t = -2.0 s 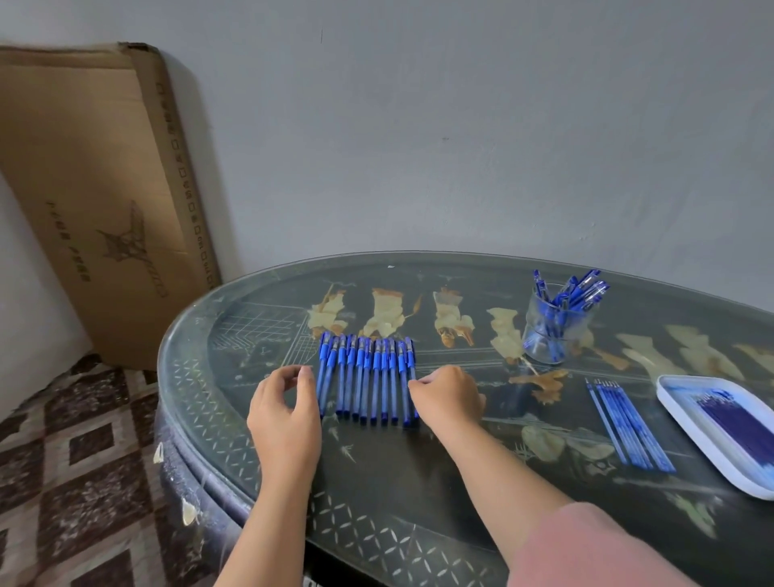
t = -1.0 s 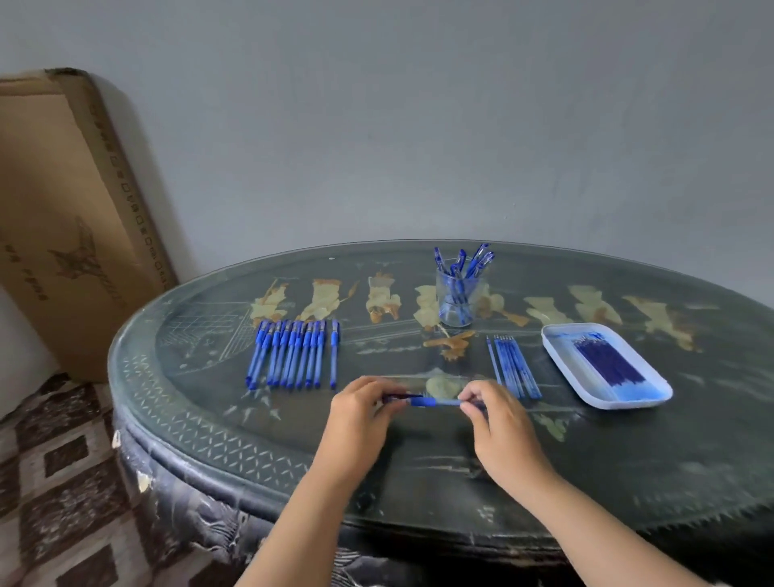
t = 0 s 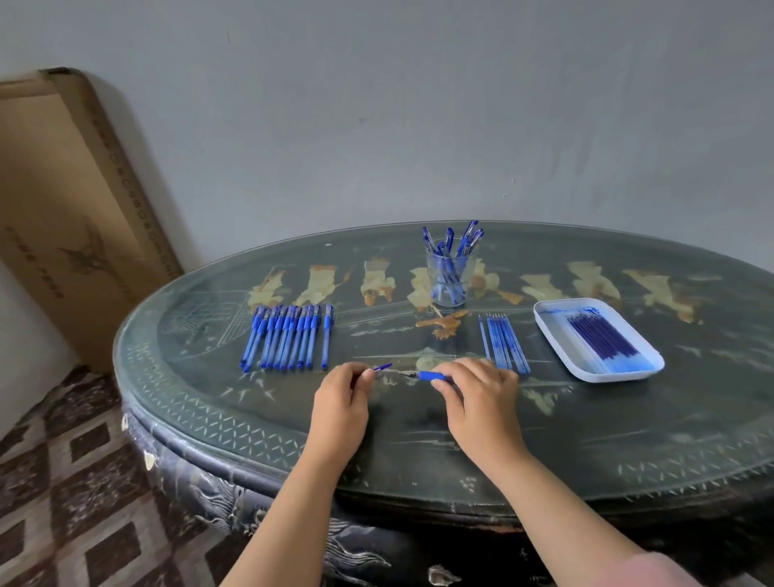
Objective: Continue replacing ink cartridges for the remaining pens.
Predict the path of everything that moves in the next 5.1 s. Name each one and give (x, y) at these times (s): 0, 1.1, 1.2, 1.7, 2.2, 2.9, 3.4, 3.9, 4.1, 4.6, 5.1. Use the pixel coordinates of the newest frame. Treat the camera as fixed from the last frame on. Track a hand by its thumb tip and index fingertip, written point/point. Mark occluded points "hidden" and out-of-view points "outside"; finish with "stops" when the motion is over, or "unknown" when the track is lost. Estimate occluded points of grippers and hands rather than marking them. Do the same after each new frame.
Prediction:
blue pen with rubber grip: (440, 376) (425, 388) (426, 388) (426, 382) (426, 385) (420, 388) (425, 382) (423, 381) (423, 381) (419, 363) (419, 392)
clear pen cap with blue clip: (379, 368) hidden hidden hidden hidden hidden (383, 384) stops
small metal pen tip: (408, 374) (399, 388) (399, 387) (400, 381) (395, 383) (392, 386) hidden hidden hidden hidden hidden
left hand: (367, 375)/(373, 384) (395, 387)/(393, 409) (392, 381)/(389, 415) (411, 398)/(404, 380) (409, 396)/(397, 364) (390, 381)/(389, 407) (363, 372)/(361, 393) (354, 393)/(355, 388) (363, 403)/(365, 395) (429, 427)/(417, 398) (426, 421)/(418, 411)
right hand: (440, 382)/(436, 380) (428, 388)/(426, 389) (427, 394)/(423, 390) (428, 391)/(424, 384) (426, 394)/(421, 387) (423, 394)/(419, 389) (428, 392)/(424, 383) (429, 390)/(425, 384) (429, 391)/(427, 383) (417, 375)/(417, 365) (413, 353)/(408, 356)

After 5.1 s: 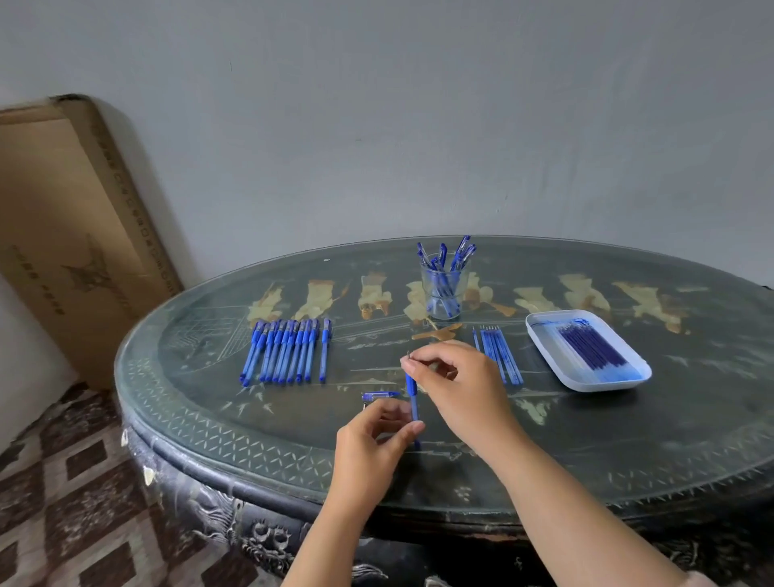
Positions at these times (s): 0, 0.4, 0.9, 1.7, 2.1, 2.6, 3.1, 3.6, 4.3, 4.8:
blue pen with rubber grip: (414, 402) (417, 403) (316, 353) (327, 354) (330, 356) (333, 355) (331, 354) (336, 377) stops
pale blue used ink refill: (409, 358) (462, 299) (480, 355) (485, 360) (481, 359) (481, 359) hidden hidden hidden hidden
dark blue ink refill: hidden hidden hidden hidden hidden hidden (489, 302) (359, 293) (338, 289) (334, 336)
left hand: (421, 431)/(413, 421) (422, 433)/(415, 421) (331, 368)/(323, 362) (340, 372)/(332, 365) (343, 376)/(338, 368) (345, 377)/(340, 369) (341, 378)/(336, 364) (338, 397)/(342, 385) stops
right hand: (407, 364)/(402, 367) (486, 246)/(475, 240) (469, 333)/(471, 333) (479, 327)/(485, 333) (601, 361)/(599, 365) (598, 365)/(603, 368) (483, 324)/(476, 314) (351, 308)/(349, 304) (335, 307)/(330, 304) (360, 391)/(364, 384)

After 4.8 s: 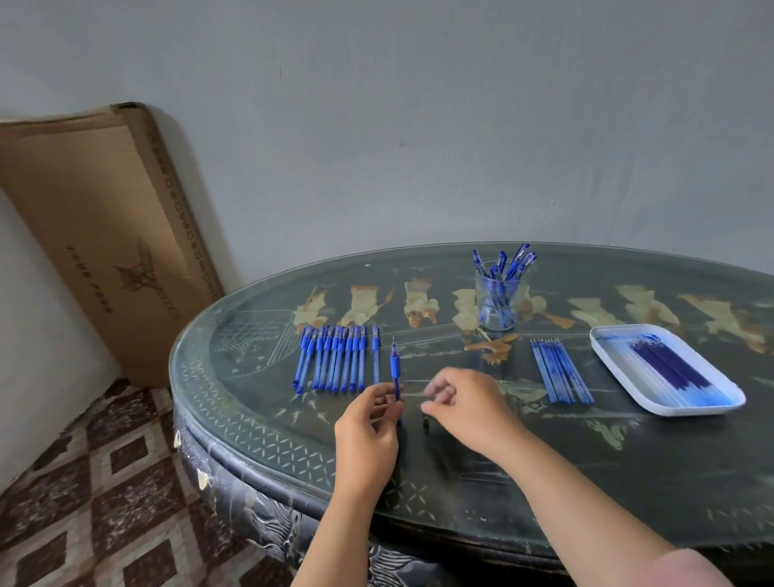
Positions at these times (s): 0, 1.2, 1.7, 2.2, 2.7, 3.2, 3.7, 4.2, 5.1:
clear pen cap with blue clip: (434, 406) (434, 406) (434, 406) (434, 406) (434, 406) (434, 406) (433, 402) (431, 399) (407, 336)
small metal pen tip: (426, 420) (401, 342) (401, 343) (396, 345) (400, 345) (398, 348) (395, 349) (393, 345) hidden
right hand: (422, 405)/(426, 397) (402, 335)/(402, 333) (383, 349)/(403, 341) (392, 350)/(390, 328) (382, 353)/(402, 340) (395, 348)/(398, 355) (392, 348)/(391, 357) (429, 403)/(416, 392) (394, 346)/(399, 344)

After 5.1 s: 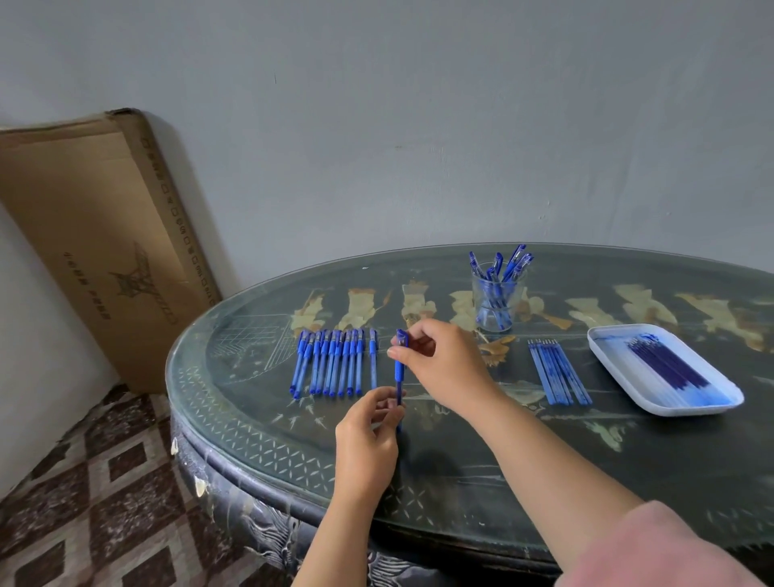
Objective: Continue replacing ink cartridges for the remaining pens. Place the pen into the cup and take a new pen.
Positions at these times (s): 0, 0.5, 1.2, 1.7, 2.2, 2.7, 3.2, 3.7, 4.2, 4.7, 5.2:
blue pen with rubber grip: (399, 380) (414, 360) (506, 273) (505, 275) (505, 275) (505, 275) hidden hidden hidden hidden hidden
blue pen with rubber grip: (374, 361) (374, 361) (374, 361) (374, 361) (377, 353) (489, 394) (515, 437) (513, 436) (527, 425) (518, 436) (519, 431)
clear pen cap with blue clip: (403, 340) (421, 330) (513, 246) hidden hidden hidden hidden hidden hidden hidden hidden
clear pen cap with blue clip: hidden hidden (365, 333) (365, 333) (362, 333) (452, 380) (481, 430) (484, 434) (464, 416) hidden hidden
left hand: (399, 414)/(403, 400) (402, 407)/(404, 393) (281, 369)/(284, 366) (280, 373)/(287, 369) (279, 373)/(287, 370) (410, 399)/(406, 364) (482, 439)/(491, 424) (463, 422)/(469, 438) (461, 425)/(458, 414) (481, 430)/(479, 434) (489, 423)/(486, 431)
right hand: (390, 350)/(396, 348) (413, 338)/(414, 339) (508, 249)/(514, 258) (446, 298)/(448, 294) (389, 367)/(392, 384) (523, 413)/(519, 412) (515, 449)/(515, 439) (526, 437)/(530, 446) (536, 438)/(531, 434) (524, 440)/(521, 445) (523, 436)/(521, 435)

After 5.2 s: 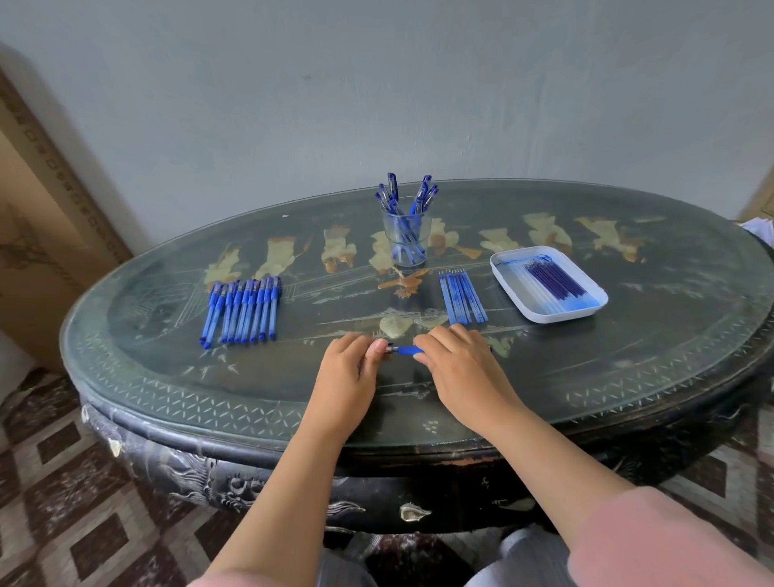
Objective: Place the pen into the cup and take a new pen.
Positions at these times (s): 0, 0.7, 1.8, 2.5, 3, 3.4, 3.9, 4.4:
blue pen with rubber grip: (415, 350) (415, 350) (420, 340) (397, 346) (406, 344) (309, 282) (314, 294) (313, 293)
small metal pen tip: (389, 347) (379, 348) hidden hidden hidden (362, 359) stops
pale blue used ink refill: hidden hidden hidden (392, 298) (463, 169) (447, 287) (439, 295) (441, 299)
left hand: (384, 346)/(387, 355) (375, 346)/(376, 364) (364, 364)/(350, 347) (405, 374)/(397, 366) (408, 377)/(404, 369) (328, 306)/(320, 301) (328, 316)/(322, 311) (328, 316)/(320, 310)
right hand: (421, 355)/(421, 355) (421, 356)/(421, 356) (429, 347)/(419, 341) (386, 307)/(385, 306) (495, 143)/(490, 117) (445, 275)/(448, 267) (433, 287)/(445, 285) (496, 266)/(496, 259)

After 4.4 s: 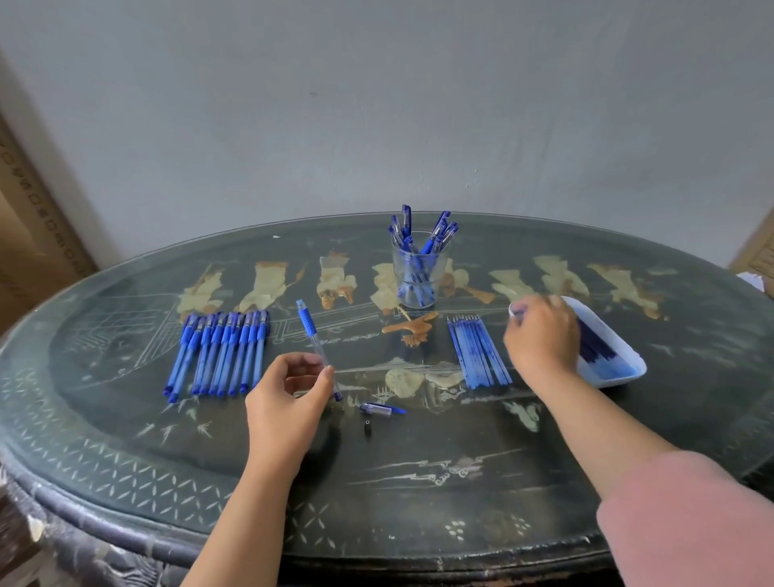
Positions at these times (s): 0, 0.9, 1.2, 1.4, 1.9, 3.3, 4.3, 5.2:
blue pen with rubber grip: (317, 347) (318, 349) (316, 363) (316, 387) (327, 396) (323, 389) stops
small metal pen tip: (368, 427) (368, 427) (368, 427) (368, 427) (368, 427) hidden (320, 343) (317, 344)
dark blue ink refill: hidden (559, 320) (509, 300) (419, 297) (344, 288) (322, 342) hidden hidden
left hand: (330, 370)/(320, 364) (331, 372)/(322, 366) (329, 394)/(321, 386) (326, 420)/(319, 415) stops
right hand: (520, 318)/(519, 309) (585, 338)/(587, 339) (514, 310)/(512, 293) (410, 308)/(400, 297) (335, 301)/(328, 299) (359, 405)/(360, 411) (295, 356)/(322, 333) (303, 348)/(309, 324)

